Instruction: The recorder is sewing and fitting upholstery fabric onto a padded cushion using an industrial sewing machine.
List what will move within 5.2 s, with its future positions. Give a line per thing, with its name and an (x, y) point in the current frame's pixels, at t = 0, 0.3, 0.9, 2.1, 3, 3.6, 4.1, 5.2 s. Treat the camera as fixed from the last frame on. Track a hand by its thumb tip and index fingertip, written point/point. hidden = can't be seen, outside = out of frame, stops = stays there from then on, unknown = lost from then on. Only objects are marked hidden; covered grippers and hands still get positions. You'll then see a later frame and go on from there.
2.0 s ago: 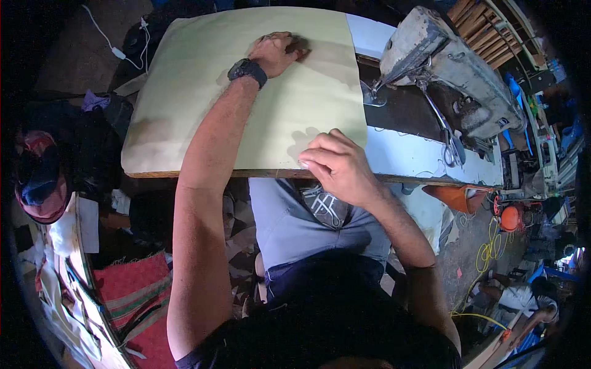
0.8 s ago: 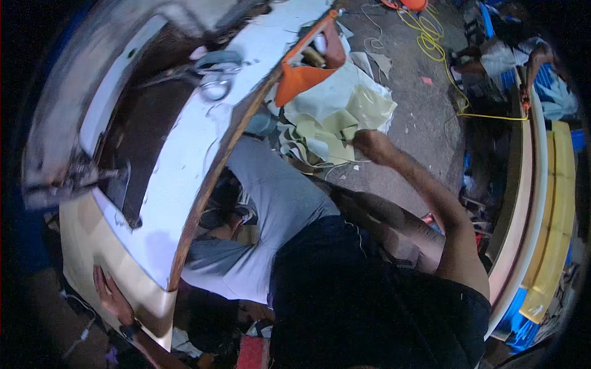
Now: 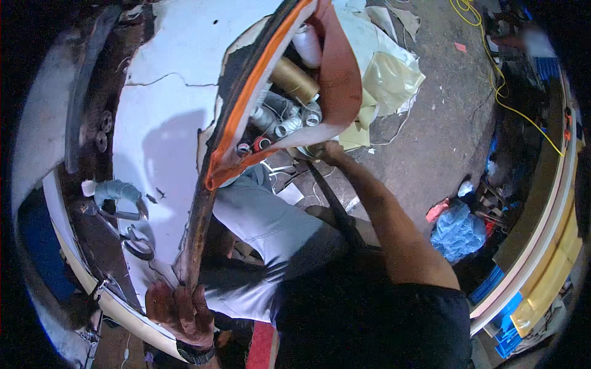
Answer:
rounded beige vinyl strip: (319, 149) (331, 136) (312, 313) (232, 326) (219, 319) (182, 310) (169, 339) (143, 273)
left hand: (196, 293)/(178, 287) (198, 280)/(181, 270) (294, 366)/(273, 357) outside (209, 357)/(203, 345) (148, 367)/(141, 357) outside (122, 272)/(108, 267)
right hand: (319, 152)/(321, 149) (340, 154)/(333, 146) outside (261, 221)/(238, 208) (258, 321)/(249, 301) (203, 311)/(213, 294) outside (220, 310)/(198, 311)

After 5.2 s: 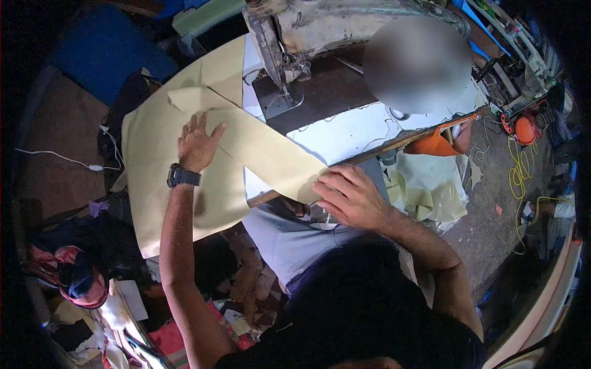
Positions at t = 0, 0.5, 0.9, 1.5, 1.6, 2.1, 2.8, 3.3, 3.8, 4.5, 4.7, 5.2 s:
rounded beige vinyl strip: (251, 143) (247, 127) (238, 138) (234, 130) (233, 132) (233, 132) (235, 131) (235, 132) (225, 125) stops
left hand: (222, 126)/(205, 113) (209, 107)/(200, 91) (210, 117)/(195, 103) (283, 176)/(274, 147) (285, 178)/(274, 147) (286, 182)/(276, 148) unknown
right hand: (324, 205)/(316, 186) (307, 268)/(289, 258) (305, 195)/(301, 183) (307, 165)/(306, 160) (308, 164)/(310, 161) (303, 172)/(303, 163) (301, 164)/(299, 157) (341, 137)/(344, 136) (287, 163)/(283, 155) (304, 187)/(304, 179) (286, 166)/(287, 154) (291, 172)/(296, 170)

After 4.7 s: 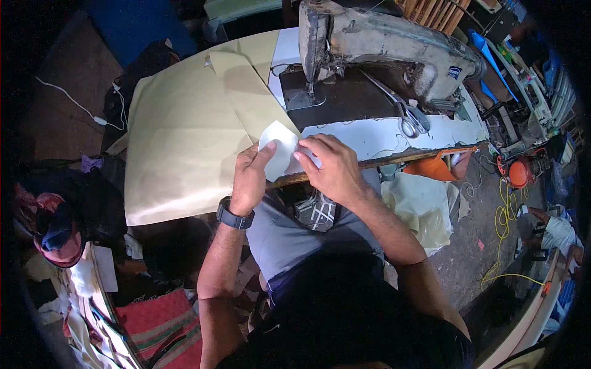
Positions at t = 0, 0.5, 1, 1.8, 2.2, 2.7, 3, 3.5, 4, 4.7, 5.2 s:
rounded beige vinyl strip: (253, 103) (253, 106) (246, 100) (258, 110) (270, 130) hidden hidden hidden hidden hidden (266, 111)
short white-backed vinyl strip: hidden hidden hidden hidden hidden (390, 225) (374, 229) (368, 217) (369, 194) (376, 230) (407, 240)
left hand: (270, 142)/(284, 145) (274, 147)/(283, 152) (272, 147)/(279, 147) (263, 118)/(255, 96) (296, 136)/(299, 114) (368, 163)/(375, 143) (355, 159)/(358, 134) (358, 151)/(350, 129) (358, 150)/(355, 128) (358, 155)/(352, 134) (392, 183)/(398, 163)
right hand: (302, 156)/(305, 145) (306, 162)/(311, 161) (303, 151)/(305, 140) (304, 197)/(296, 166) (444, 313)/(424, 312) (392, 240)/(391, 241) (366, 233)/(365, 237) (363, 203)/(362, 206) (377, 189)/(376, 188) (370, 235)/(370, 239) (406, 223)/(402, 224)

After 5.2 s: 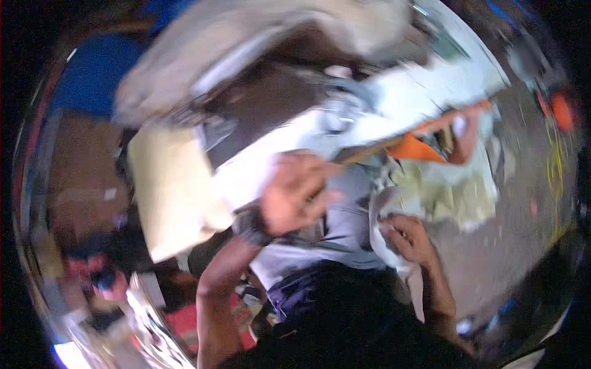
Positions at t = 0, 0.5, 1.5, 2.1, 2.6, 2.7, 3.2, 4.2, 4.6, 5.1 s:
short white-backed vinyl strip: (392, 249) (272, 265) (227, 188) (269, 235) (298, 254) stops
long white-backed vinyl strip: (386, 192) (386, 192) (386, 192) (386, 192) (386, 192) (386, 192) (386, 192) (398, 190) (404, 189) (414, 217)
left hand: (335, 197)/(335, 170) (223, 271)/(216, 259) (153, 216)/(149, 206) (191, 261)/(190, 248) (226, 261)/(226, 252) (223, 255)/(223, 246) (279, 182)/(277, 166) (231, 205)/(224, 194) (284, 186)/(283, 175) (400, 231)/(419, 174)
right hand: (385, 230)/(383, 230) (347, 266)/(354, 249) (301, 152)/(289, 138) (405, 218)/(405, 212) (406, 207)/(404, 203) (393, 211)/(392, 210) (391, 238)/(396, 240) (364, 195)/(366, 197) (416, 204)/(420, 203) (431, 237)/(445, 229)

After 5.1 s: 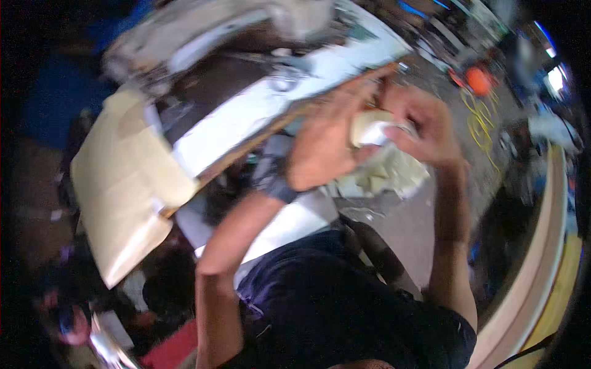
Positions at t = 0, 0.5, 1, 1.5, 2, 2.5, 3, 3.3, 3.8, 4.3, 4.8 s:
long white-backed vinyl strip: (371, 131) (277, 152) (196, 161) (195, 130) (181, 137) (196, 169) (236, 211) (235, 210) (241, 211) (223, 237) (223, 232)
left hand: (364, 148)/(368, 88) (215, 203)/(214, 194) (119, 216)/(117, 208) (76, 197)/(75, 190) (50, 164)/(46, 155) (135, 160)/(104, 89) (224, 231)/(222, 216) (216, 215)/(224, 211) (216, 215)/(225, 208) (160, 252)/(160, 239) (112, 274)/(99, 270)
right hand: (390, 133)/(398, 123) (326, 95)/(318, 89) (269, 110)/(251, 104) (298, 100)/(300, 91) (276, 133)/(275, 135) (177, 178)/(167, 127) (231, 229)/(249, 225) (233, 208)/(228, 195) (235, 210)/(232, 205) (277, 206)/(266, 176) (263, 206)/(271, 199)

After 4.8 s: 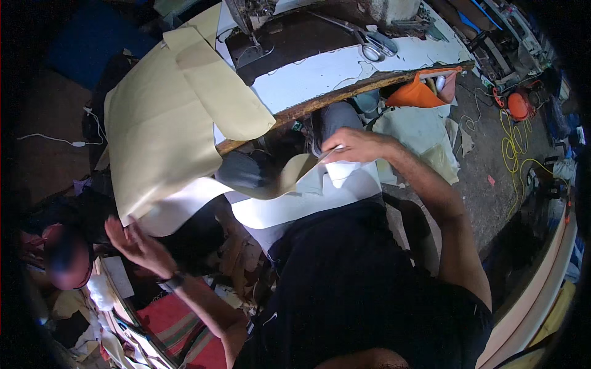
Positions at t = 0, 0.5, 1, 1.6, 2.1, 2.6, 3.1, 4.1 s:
long white-backed vinyl strip: (268, 189) (245, 223) (151, 145) (116, 208) (149, 130) (133, 144) (139, 141) (143, 141)
left hand: (133, 216)/(117, 211) (151, 219)/(155, 214) (102, 129)/(98, 129) (79, 191)/(83, 173) (93, 143)/(87, 125) (228, 104)/(223, 106) (230, 113)/(224, 111) (231, 114)/(223, 111)
right hand: (324, 165)/(329, 161) (336, 218)/(333, 207) (244, 79)/(245, 80) (189, 221)/(182, 197) (250, 108)/(249, 102) (280, 88)/(280, 81) (275, 122)/(273, 115) (273, 128)/(295, 134)

